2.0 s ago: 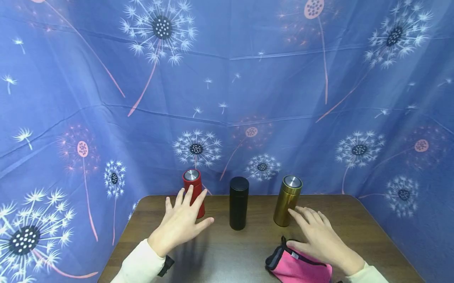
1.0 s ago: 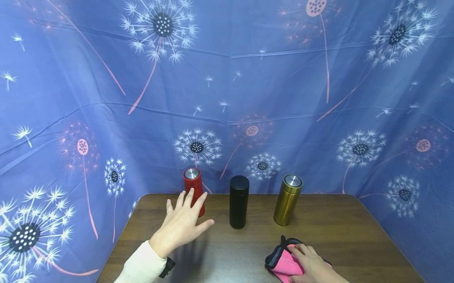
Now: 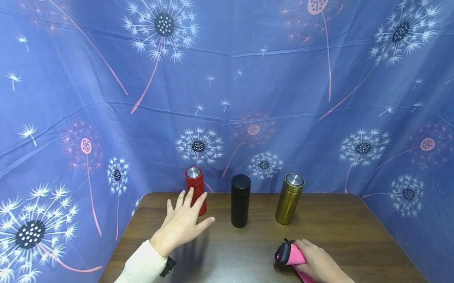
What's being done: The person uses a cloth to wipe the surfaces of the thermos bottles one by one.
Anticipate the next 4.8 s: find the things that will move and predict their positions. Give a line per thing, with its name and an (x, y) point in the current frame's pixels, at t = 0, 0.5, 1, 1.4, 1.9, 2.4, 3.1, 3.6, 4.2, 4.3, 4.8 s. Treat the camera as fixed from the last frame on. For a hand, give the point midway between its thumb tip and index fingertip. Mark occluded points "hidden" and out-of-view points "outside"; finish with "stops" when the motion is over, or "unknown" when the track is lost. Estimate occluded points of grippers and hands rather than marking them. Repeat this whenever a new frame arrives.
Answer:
pink cloth with black trim: (297, 258) (302, 251) (303, 247) (302, 248) (298, 250) (297, 255) (292, 257) (291, 259) (288, 259) (288, 259) (284, 254)
red thermos bottle: (196, 191) (196, 191) (196, 191) (196, 191) (196, 191) (198, 192) (199, 198) (214, 231) (229, 254) (229, 256) (232, 256)
left hand: (213, 208) (213, 208) (213, 209) (209, 195) (206, 171) (205, 176) (207, 183) (223, 216) (240, 244) stops
right hand: (298, 260) (303, 250) (306, 244) (303, 245) (298, 250) (297, 256) (293, 258) (291, 259) (288, 259) (288, 259) (283, 253)

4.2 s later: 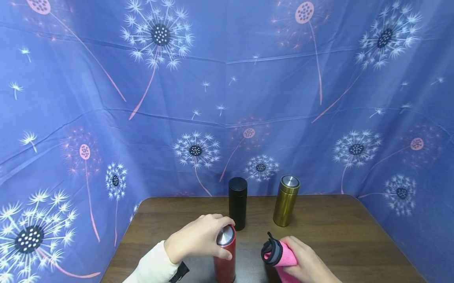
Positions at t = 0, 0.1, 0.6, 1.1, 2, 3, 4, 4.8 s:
pink cloth with black trim: (284, 259) (284, 258) (280, 254) (268, 251) (248, 254) (244, 269) (248, 252) (247, 255)
right hand: (285, 260) (285, 259) (280, 254) (269, 249) (248, 250) (245, 272) (248, 248) (246, 251)

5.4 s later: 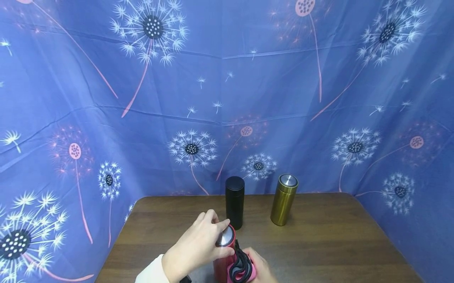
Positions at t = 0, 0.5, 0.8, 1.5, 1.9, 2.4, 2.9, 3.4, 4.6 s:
pink cloth with black trim: (241, 269) (242, 262) (243, 255) (245, 250) (246, 255) (243, 262) (242, 267) (244, 260) (246, 247)
right hand: (241, 271) (241, 262) (242, 252) (245, 245) (245, 250) (243, 260) (242, 267) (244, 258) (245, 244)

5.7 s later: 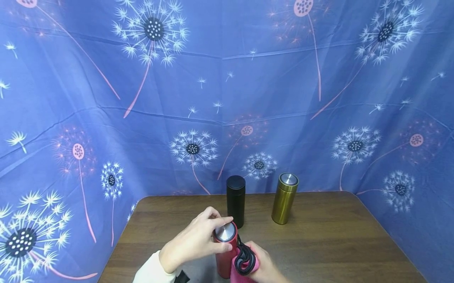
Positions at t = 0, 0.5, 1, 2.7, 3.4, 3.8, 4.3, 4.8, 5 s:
pink cloth with black trim: (243, 263) (245, 264) (247, 255) (226, 241) (225, 248) (220, 244) (229, 245) (239, 241) (251, 237)
red thermos bottle: (226, 250) (226, 250) (226, 250) hidden hidden hidden hidden (224, 250) (224, 240)
right hand: (244, 264) (244, 263) (246, 252) (224, 242) (223, 260) (217, 249) (231, 249) (240, 242) (250, 238)

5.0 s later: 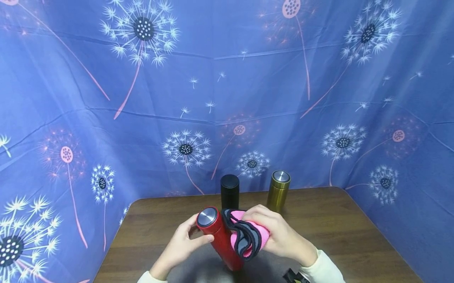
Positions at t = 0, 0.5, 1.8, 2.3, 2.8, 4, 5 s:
pink cloth with black trim: (247, 233) (265, 232) (253, 235) (252, 241) (255, 232) (251, 242) (264, 244)
red thermos bottle: (220, 239) (211, 223) (202, 216) (203, 216) (205, 220) (201, 219) (186, 205)
left hand: (215, 227) (188, 219) (177, 219) (178, 220) (180, 223) (176, 225) (168, 200)
right hand: (246, 234) (264, 228) (256, 230) (257, 238) (260, 226) (255, 238) (269, 240)

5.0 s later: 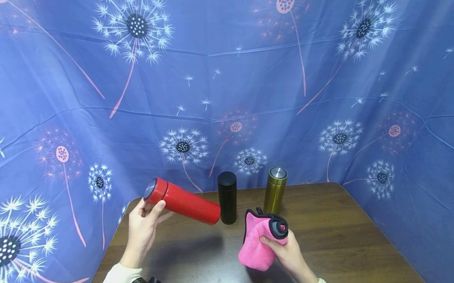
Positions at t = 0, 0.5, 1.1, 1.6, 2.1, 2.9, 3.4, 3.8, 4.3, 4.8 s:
red thermos bottle: (183, 202) (173, 192) (173, 196) stops
left hand: (165, 198) (166, 183) (169, 185) (172, 187) (170, 188) (171, 223) (171, 230) (180, 222) (208, 191) (227, 179)

